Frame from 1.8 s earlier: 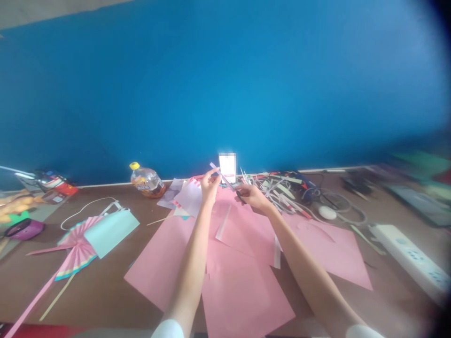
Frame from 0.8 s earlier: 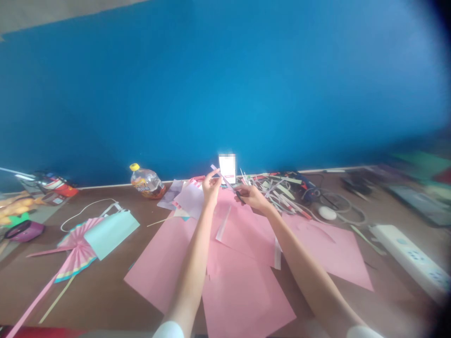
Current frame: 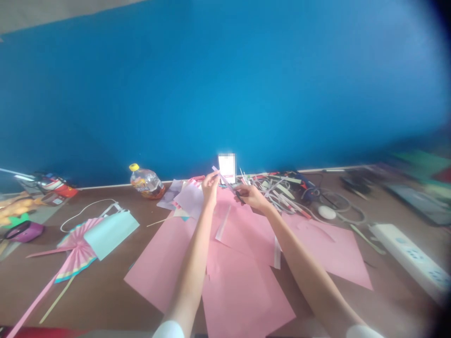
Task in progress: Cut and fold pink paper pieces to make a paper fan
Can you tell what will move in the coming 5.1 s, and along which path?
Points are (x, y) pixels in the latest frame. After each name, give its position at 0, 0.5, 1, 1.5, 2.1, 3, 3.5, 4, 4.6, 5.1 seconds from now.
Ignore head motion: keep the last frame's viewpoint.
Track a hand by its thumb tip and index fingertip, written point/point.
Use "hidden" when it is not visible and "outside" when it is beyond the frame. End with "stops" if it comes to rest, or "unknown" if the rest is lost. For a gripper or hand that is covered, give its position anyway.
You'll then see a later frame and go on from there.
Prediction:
scissors: (237, 191) (237, 191) (237, 192) (237, 191) (237, 190) (237, 191) (237, 191) (237, 190) (237, 189) (259, 173)
right hand: (236, 199)/(233, 192) (236, 200)/(233, 193) (237, 199)/(234, 192) (237, 199)/(234, 192) (238, 198)/(235, 191) (237, 199)/(234, 193) (237, 198)/(234, 192) (236, 197)/(234, 192) (236, 196)/(234, 190) (254, 178)/(257, 175)

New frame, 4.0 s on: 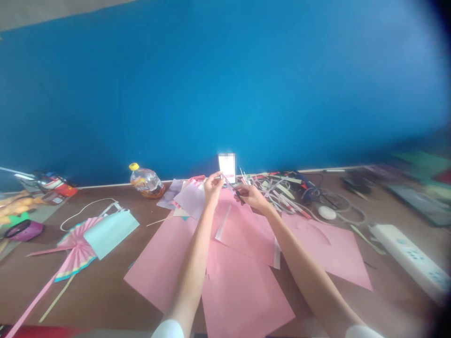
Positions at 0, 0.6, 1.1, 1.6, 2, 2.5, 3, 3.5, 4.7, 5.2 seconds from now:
narrow pink paper strip: (226, 182) (227, 181) (226, 185) (225, 186) (225, 187) (234, 188) (235, 193) (239, 197) hidden (277, 227)
scissors: (237, 190) (237, 189) (259, 173) (258, 174) (259, 175) (258, 180) (262, 185) (257, 191) hidden hidden
pink paper sheet with taped edges: (247, 233) (247, 233) (247, 233) (247, 233) (247, 233) (247, 233) (247, 233) (247, 233) (252, 234) (240, 223)
left hand: (225, 179)/(221, 173) (227, 180)/(223, 172) (224, 180)/(219, 174) (219, 177)/(218, 176) (221, 178)/(221, 180) (231, 182)/(232, 185) (231, 181)/(232, 184) (238, 190)/(239, 191) (266, 227)/(262, 215) unknown
right hand: (236, 197)/(234, 192) (236, 196)/(234, 190) (255, 178)/(257, 174) (258, 174)/(257, 175) (260, 175)/(259, 178) (261, 178)/(256, 179) (259, 187)/(261, 183) (258, 195)/(258, 188) (269, 184)/(270, 193) (257, 203)/(260, 207)

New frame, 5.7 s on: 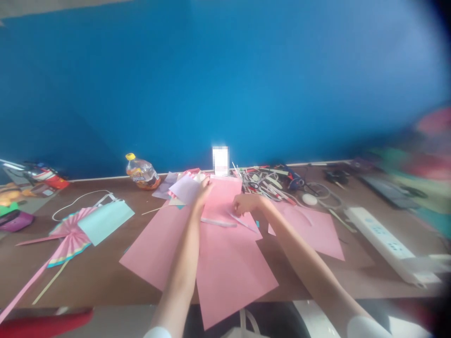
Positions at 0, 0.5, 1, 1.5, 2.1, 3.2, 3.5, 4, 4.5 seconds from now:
left hand: (215, 183)/(213, 184) (216, 180)/(218, 184) (222, 183)/(222, 184) (221, 183)/(220, 187) (220, 185)/(223, 184) stops
right hand: (240, 215)/(240, 216) (223, 180)/(220, 179) (226, 183)/(222, 177) (228, 184)/(224, 182) (224, 184)/(219, 183) (224, 182)/(223, 185) stops

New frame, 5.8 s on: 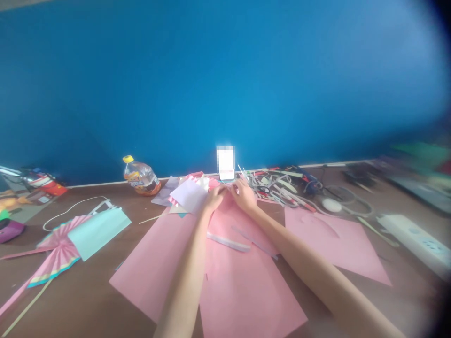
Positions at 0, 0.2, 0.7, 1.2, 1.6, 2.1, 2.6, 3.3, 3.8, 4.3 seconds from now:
narrow pink paper strip: (254, 241) (254, 241) (254, 241) (254, 241) (254, 241) (254, 241) (257, 236) (258, 231) (251, 215) (237, 187)
white tape backing strip: hidden hidden hidden (253, 177) (295, 158) hidden hidden hidden hidden hidden
left hand: (229, 189)/(232, 187) (228, 189)/(233, 187) (227, 188)/(230, 188) (221, 185)/(221, 191) (220, 185)/(219, 191) (219, 185)/(221, 189) (220, 186)/(220, 191) (221, 186)/(221, 191) (221, 187)/(221, 191) (223, 191)/(225, 188)
right hand: (233, 186)/(232, 190) (230, 187)/(229, 189) (235, 186)/(234, 187) (262, 169)/(259, 171) (303, 156)/(299, 155) (249, 213)/(252, 212) (249, 228)/(245, 226) (255, 224)/(249, 222) (251, 214)/(239, 208) (240, 184)/(236, 184)

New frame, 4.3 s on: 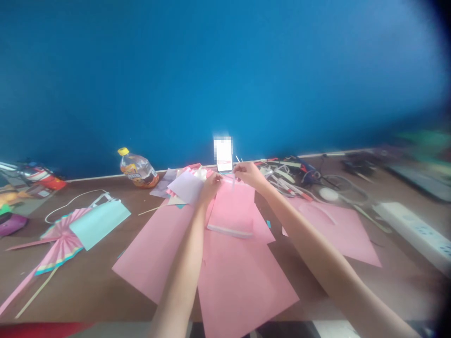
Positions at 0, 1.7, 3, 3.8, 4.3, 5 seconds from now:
right hand: (237, 175)/(233, 175) (226, 183)/(227, 181) (229, 181)/(232, 185) (230, 182)/(231, 186) (236, 183)/(236, 182) (240, 185)/(239, 185)

